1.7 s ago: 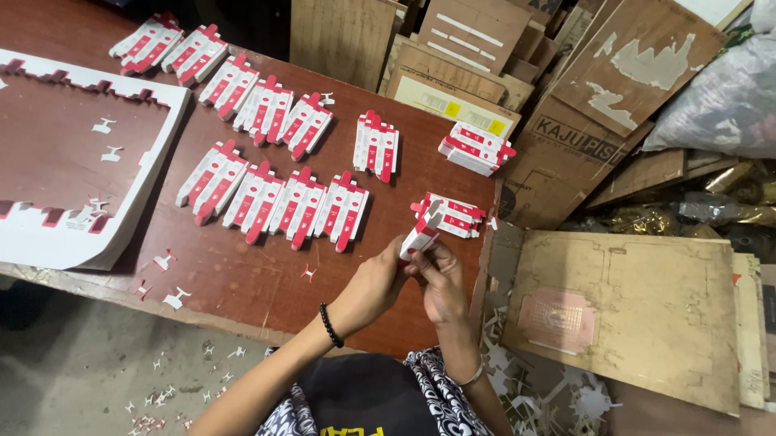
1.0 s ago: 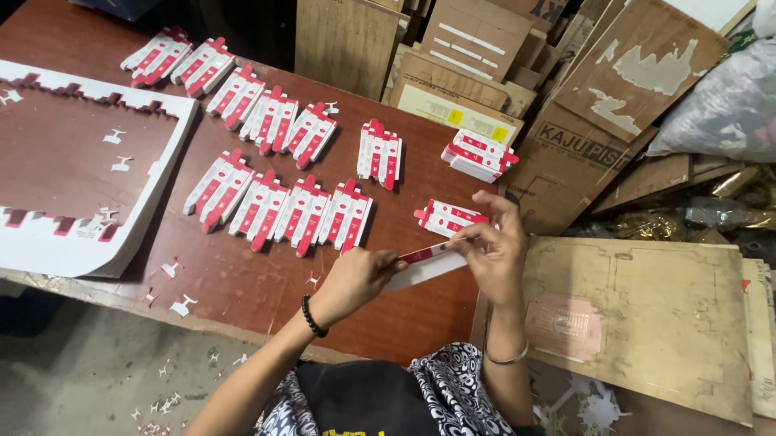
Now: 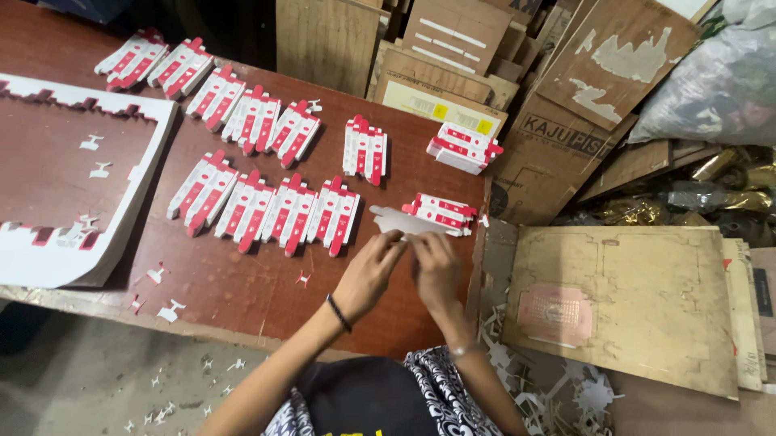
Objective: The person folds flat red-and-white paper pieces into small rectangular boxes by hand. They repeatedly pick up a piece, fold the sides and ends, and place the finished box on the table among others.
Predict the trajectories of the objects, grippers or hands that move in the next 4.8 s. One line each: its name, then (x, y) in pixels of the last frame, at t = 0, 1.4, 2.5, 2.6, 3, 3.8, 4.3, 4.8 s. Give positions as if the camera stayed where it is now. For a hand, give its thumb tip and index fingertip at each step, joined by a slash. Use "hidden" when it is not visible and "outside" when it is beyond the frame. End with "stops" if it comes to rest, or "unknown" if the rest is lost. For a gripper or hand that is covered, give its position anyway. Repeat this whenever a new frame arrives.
red-and-white paper carton: (407, 224) (397, 252) (418, 271) (419, 271) (421, 268) (415, 268) (409, 289) (411, 284)
left hand: (388, 264)/(402, 243) (370, 255)/(373, 236) (408, 271)/(402, 266) (405, 268)/(400, 265) (403, 268)/(407, 262) (420, 270)/(415, 264) (413, 271)/(403, 249) (410, 270)/(399, 245)
right hand: (417, 246)/(411, 234) (401, 267)/(412, 257) (423, 265)/(426, 260) (428, 267)/(438, 264) (455, 257)/(466, 230) (428, 261)/(431, 258) (425, 266)/(437, 243) (425, 270)/(437, 250)

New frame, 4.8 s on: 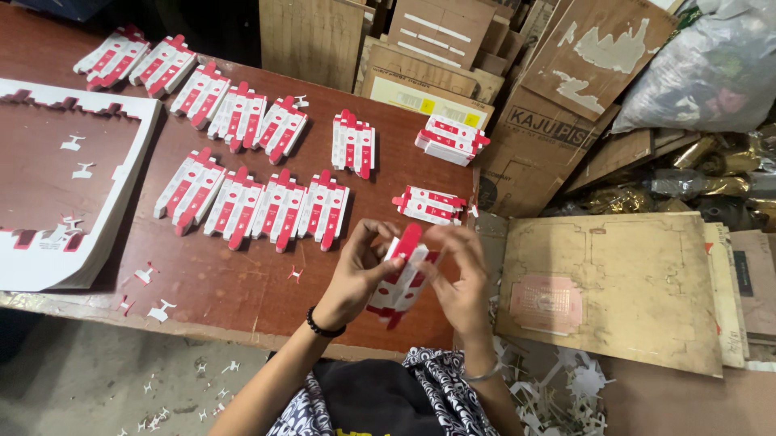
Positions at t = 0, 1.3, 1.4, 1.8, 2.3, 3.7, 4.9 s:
red-and-white paper carton: (404, 275) (400, 235) (401, 247) (397, 297) (409, 285) (406, 274) (411, 268)
left hand: (403, 262)/(390, 238) (373, 231)/(337, 199) (372, 239)/(315, 200) (394, 323)/(402, 292) (410, 300)/(421, 279) (409, 271)/(392, 274) (407, 280)/(416, 260)
right hand: (417, 260)/(428, 241) (421, 280)/(423, 260) (426, 281)/(428, 259) (424, 285)/(442, 255) (418, 282)/(431, 263) (416, 267)/(435, 234) (417, 268)/(427, 250)

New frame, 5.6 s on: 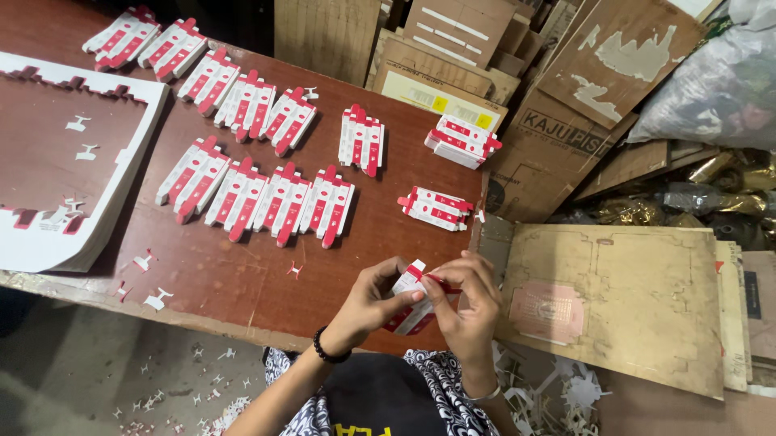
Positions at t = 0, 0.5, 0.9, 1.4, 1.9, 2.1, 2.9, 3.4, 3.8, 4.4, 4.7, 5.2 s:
red-and-white paper carton: (412, 299) (389, 251) (408, 264) (409, 273) (402, 298) (399, 289) (388, 303) (403, 257) (459, 185) (446, 212) (439, 204) (438, 207)
left hand: (421, 295)/(416, 287) (361, 247)/(363, 234) (400, 282)/(387, 237) (417, 287)/(422, 261) (410, 294)/(402, 280) (402, 297)/(397, 286) (396, 291)/(384, 286) (385, 264)/(384, 255) (321, 279)/(322, 272) (316, 272)/(318, 275) (302, 261)/(304, 263) (267, 214)/(265, 210)
right hand: (424, 276)/(434, 275) (423, 286)/(425, 260) (437, 285)/(431, 275) (423, 274)/(432, 254) (410, 279)/(414, 274) (404, 283)/(411, 273) (395, 278)/(402, 269) (416, 251)/(412, 234) (469, 200)/(470, 195) (451, 226)/(448, 229) (436, 216)/(436, 219) (282, 128)/(297, 94)

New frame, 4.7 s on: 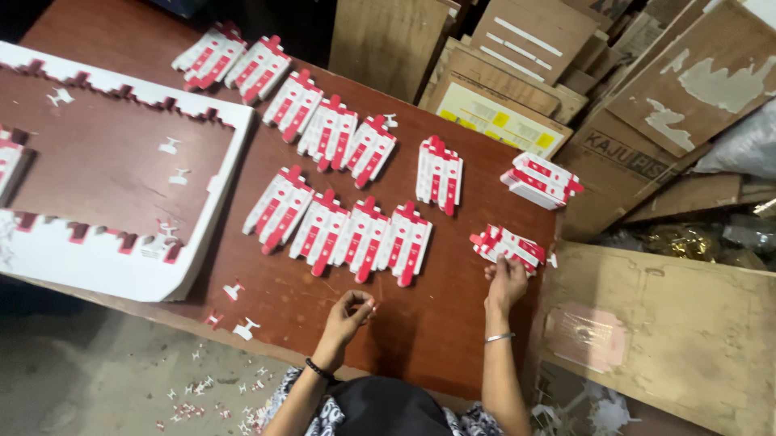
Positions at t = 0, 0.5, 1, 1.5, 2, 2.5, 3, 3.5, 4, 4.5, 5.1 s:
red-and-white paper carton: (293, 103) (293, 103) (293, 103) (300, 107) (295, 106) (305, 117) (433, 278) (480, 365) (503, 398) (519, 425) outside
left hand: (372, 302)/(372, 302) (338, 250)/(335, 245) (312, 165)/(306, 152) (311, 146)/(309, 134) (307, 148)/(305, 132) (277, 131)/(228, 102) (435, 306)/(409, 264) (470, 362)/(451, 326) (481, 403)/(456, 360) (490, 416)/(473, 399) (490, 417)/(501, 403)
right hand: (501, 256)/(500, 258) (353, 157)/(371, 124) (339, 161)/(358, 129) (312, 116)/(324, 80) (308, 97)/(311, 81) (348, 101)/(352, 95) (444, 274)/(457, 235) (470, 355)/(471, 314) (492, 396)/(491, 355) (527, 400)/(519, 395) (557, 412)/(557, 401)

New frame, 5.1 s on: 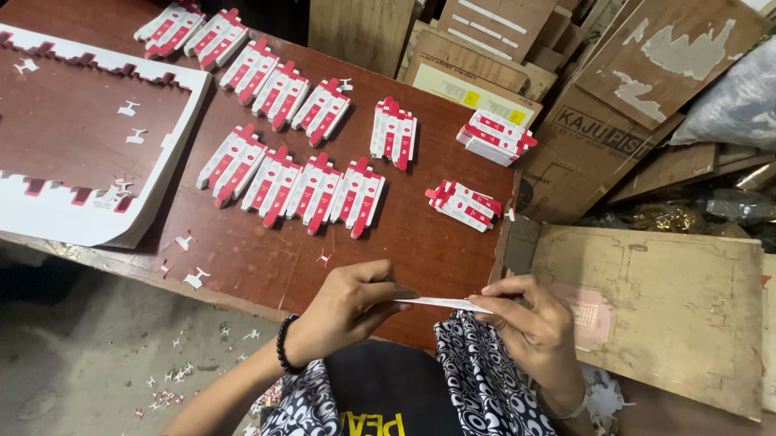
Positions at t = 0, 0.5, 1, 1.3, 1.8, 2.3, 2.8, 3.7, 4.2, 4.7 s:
red-and-white paper carton: (441, 303) (424, 302) (451, 278) (457, 279) (453, 278) (421, 265) (402, 271) (394, 262) (388, 263) (415, 292)
left hand: (404, 310)/(414, 295) (398, 283)/(392, 292) (428, 306)/(433, 310) (444, 315)/(447, 320) (449, 324)/(455, 320) (421, 276)/(429, 272) (414, 287)/(415, 268) (382, 288)/(388, 280) (386, 284)/(395, 269) (400, 298)/(390, 291)
right hand: (475, 310)/(472, 296) (448, 291)/(460, 290) (459, 224)/(469, 208) (443, 223)/(452, 209) (433, 229)/(442, 215) (437, 238)/(441, 207) (418, 291)/(434, 253) (404, 290)/(399, 281) (405, 279)/(403, 272) (410, 307)/(409, 280)

